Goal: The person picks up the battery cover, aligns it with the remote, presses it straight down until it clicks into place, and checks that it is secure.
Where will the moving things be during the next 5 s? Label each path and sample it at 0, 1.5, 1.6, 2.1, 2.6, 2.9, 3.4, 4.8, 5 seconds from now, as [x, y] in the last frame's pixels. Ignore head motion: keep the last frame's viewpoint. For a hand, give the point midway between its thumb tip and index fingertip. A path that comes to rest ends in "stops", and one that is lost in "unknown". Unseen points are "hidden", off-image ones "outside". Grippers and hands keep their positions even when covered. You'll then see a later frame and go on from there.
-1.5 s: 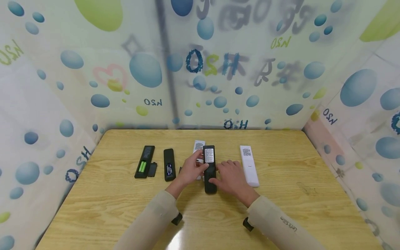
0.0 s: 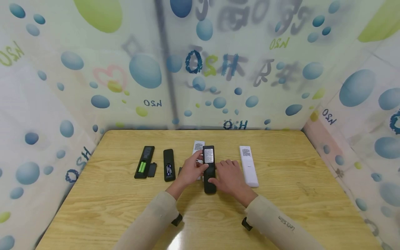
black remote with white label: [209, 169] [236, 163] [236, 163] [235, 164] [235, 164] [235, 164] [234, 165] [225, 157] [225, 157]
left hand: [204, 158] [226, 154] [226, 154] [225, 157] [225, 158] [224, 157] [222, 157] [186, 150] [186, 151]
right hand: [209, 174] [242, 166] [243, 167] [244, 167] [243, 168] [243, 168] [242, 168] [206, 170] [203, 171]

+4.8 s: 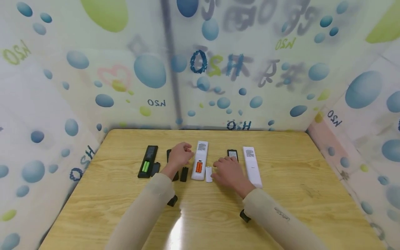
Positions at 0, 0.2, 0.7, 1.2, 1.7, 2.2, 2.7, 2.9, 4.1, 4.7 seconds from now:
white remote with orange batteries: [200, 160] [200, 160] [200, 160] [200, 160] [200, 160] [202, 160] [202, 157] [203, 155] [211, 161] [211, 161]
white battery cover: [209, 174] [209, 174] [209, 174] [208, 173] [209, 173] [213, 175] [216, 174] [217, 172] [224, 177] [215, 175]
left hand: [189, 150] [189, 151] [193, 153] [196, 156] [196, 157] [198, 155] [197, 149] [197, 147] [205, 153] [206, 153]
right hand: [210, 171] [207, 172] [205, 172] [206, 173] [206, 174] [209, 170] [211, 167] [213, 166] [221, 171] [211, 170]

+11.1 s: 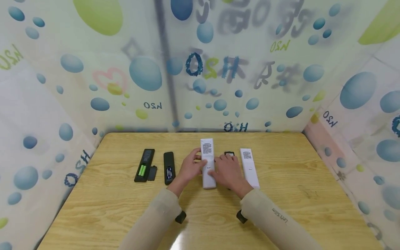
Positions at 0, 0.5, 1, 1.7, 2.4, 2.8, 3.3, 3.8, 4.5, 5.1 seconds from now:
white remote with orange batteries: [208, 163] [211, 164] [215, 165] [217, 166] [213, 165] stops
left hand: [202, 154] [205, 154] [209, 157] [209, 161] [202, 158] [182, 153] [162, 154] [164, 157] stops
right hand: [208, 166] [217, 164] [226, 162] [228, 164] [226, 166] [215, 168] [191, 173] [181, 174] [178, 177] [179, 178]

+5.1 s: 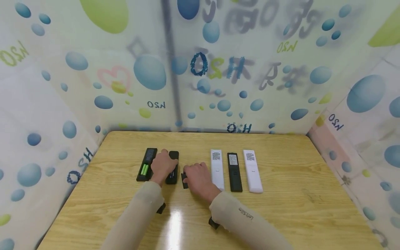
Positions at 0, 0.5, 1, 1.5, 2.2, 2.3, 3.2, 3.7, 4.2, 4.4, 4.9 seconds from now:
rounded black remote: [173, 167] [173, 168] [179, 163] [188, 163] [201, 165] stops
black battery cover: [184, 181] [188, 183] [191, 176] [201, 176] [213, 174] [213, 174] [202, 174] stops
left hand: [167, 158] [170, 155] [174, 149] [182, 149] [194, 152] stops
right hand: [182, 179] [183, 177] [185, 171] [195, 170] [208, 169] [208, 169] [196, 168] stops

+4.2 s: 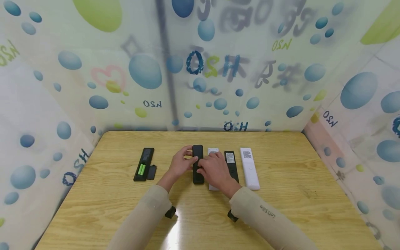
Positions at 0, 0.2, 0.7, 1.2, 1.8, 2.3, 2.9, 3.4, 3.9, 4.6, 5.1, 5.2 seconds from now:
rounded black remote: [198, 165] [198, 164] [198, 165] [198, 165] [198, 165] [199, 164] [198, 165] [198, 164] [198, 167] [195, 172] stops
black battery cover: [199, 173] [199, 173] [198, 173] [198, 173] [198, 173] [199, 173] [198, 173] [198, 173] [198, 175] [195, 180] stops
left hand: [193, 152] [193, 152] [193, 151] [193, 152] [193, 152] [194, 152] [193, 152] [192, 152] [192, 153] [191, 159] stops
right hand: [195, 169] [195, 169] [196, 167] [200, 166] [199, 166] [199, 167] [198, 166] [197, 166] [197, 166] [205, 164] stops

